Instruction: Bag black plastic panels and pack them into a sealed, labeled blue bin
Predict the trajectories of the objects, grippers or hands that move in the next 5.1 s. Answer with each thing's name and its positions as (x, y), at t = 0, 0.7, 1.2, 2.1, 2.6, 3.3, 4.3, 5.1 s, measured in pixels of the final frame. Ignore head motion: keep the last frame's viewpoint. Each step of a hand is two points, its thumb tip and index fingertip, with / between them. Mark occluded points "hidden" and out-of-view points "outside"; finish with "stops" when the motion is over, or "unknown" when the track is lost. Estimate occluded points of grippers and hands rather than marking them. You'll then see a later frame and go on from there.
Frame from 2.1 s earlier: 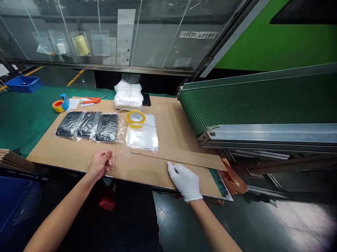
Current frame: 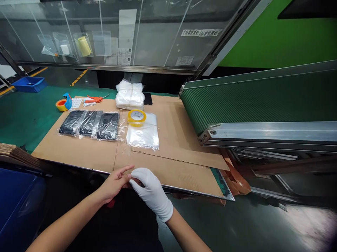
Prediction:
left hand: (134, 174)/(135, 165) (141, 175)/(139, 166) (148, 185)/(145, 172) (160, 196)/(146, 175) (152, 191)/(141, 174) (146, 185)/(137, 171) (144, 183)/(136, 171) (141, 181)/(135, 171)
right hand: (132, 178)/(129, 177) (199, 183)/(195, 183) (251, 203)/(244, 201) (315, 241)/(290, 229) (230, 204)/(220, 202) (230, 207)/(225, 209) (231, 207)/(226, 208) (251, 214)/(241, 214)

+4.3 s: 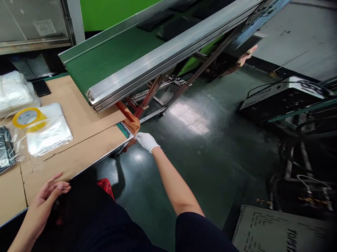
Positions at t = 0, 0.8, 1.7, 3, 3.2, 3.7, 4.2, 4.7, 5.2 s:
left hand: (62, 183)/(61, 173) (58, 184)/(60, 174) (56, 194)/(59, 167) (36, 194)/(42, 190) (30, 198)/(36, 190) (28, 212)/(39, 199) (31, 216)/(40, 198) (30, 217)/(37, 203) (31, 216)/(36, 204)
right hand: (136, 138)/(136, 140) (138, 137)/(137, 140) (66, 174)/(59, 170) (8, 222)/outside (7, 227)/outside outside outside outside outside

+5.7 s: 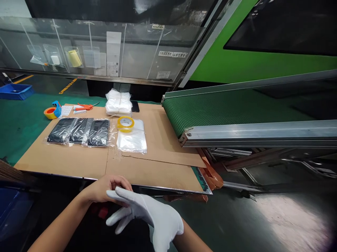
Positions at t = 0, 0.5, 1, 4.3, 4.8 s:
black perforated plastic panel: (318, 106) (318, 106) (318, 106) outside outside
left hand: (127, 210)/(129, 196) (129, 205)/(132, 197) (129, 203)/(131, 195) unknown
right hand: outside/(112, 190) outside/(113, 194) outside/(103, 199) outside unknown

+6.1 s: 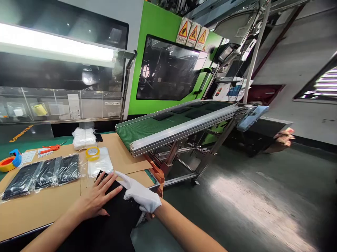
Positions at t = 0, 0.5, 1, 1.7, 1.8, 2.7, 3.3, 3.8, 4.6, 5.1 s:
black perforated plastic panel: (115, 193) (113, 185) (117, 175) (121, 166) (120, 167) (119, 164) (119, 164) (119, 164) (116, 160) (112, 173)
left hand: (106, 214)/(122, 187) (116, 208)/(111, 171) (115, 185)/(113, 168) (102, 165)/(102, 168) (101, 165)/(102, 167) (104, 164)/(103, 161) (101, 160)/(103, 161) (98, 152)/(100, 153) (100, 156)/(101, 157) (101, 157)/(103, 159)
right hand: (125, 199)/(112, 172) (127, 173)/(118, 176) unknown

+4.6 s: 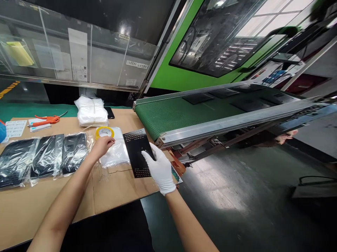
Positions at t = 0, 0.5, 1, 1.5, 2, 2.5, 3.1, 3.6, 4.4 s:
black perforated plastic panel: (140, 153) (132, 168) (128, 167) (126, 158) (127, 162) (126, 154) (136, 123) (122, 141) (99, 160)
clear plastic bag: (113, 150) (112, 153) (112, 154) (112, 153) (112, 153) (118, 157) (129, 136) (121, 156) (102, 164)
left hand: (113, 142)/(115, 143) (117, 144)/(118, 146) (102, 160)/(113, 150) (102, 152)/(113, 145) (102, 153)/(111, 147) (107, 150)/(113, 146) (117, 137)/(117, 136) (113, 141)/(114, 141) (84, 135)/(89, 139)
right hand: (143, 152)/(146, 143) (132, 159)/(130, 157) (129, 160)/(128, 159) (129, 153)/(127, 152) (130, 155)/(128, 154) (133, 153)/(130, 149) (148, 124)/(151, 132) (134, 144)/(133, 135) (108, 150)/(106, 143)

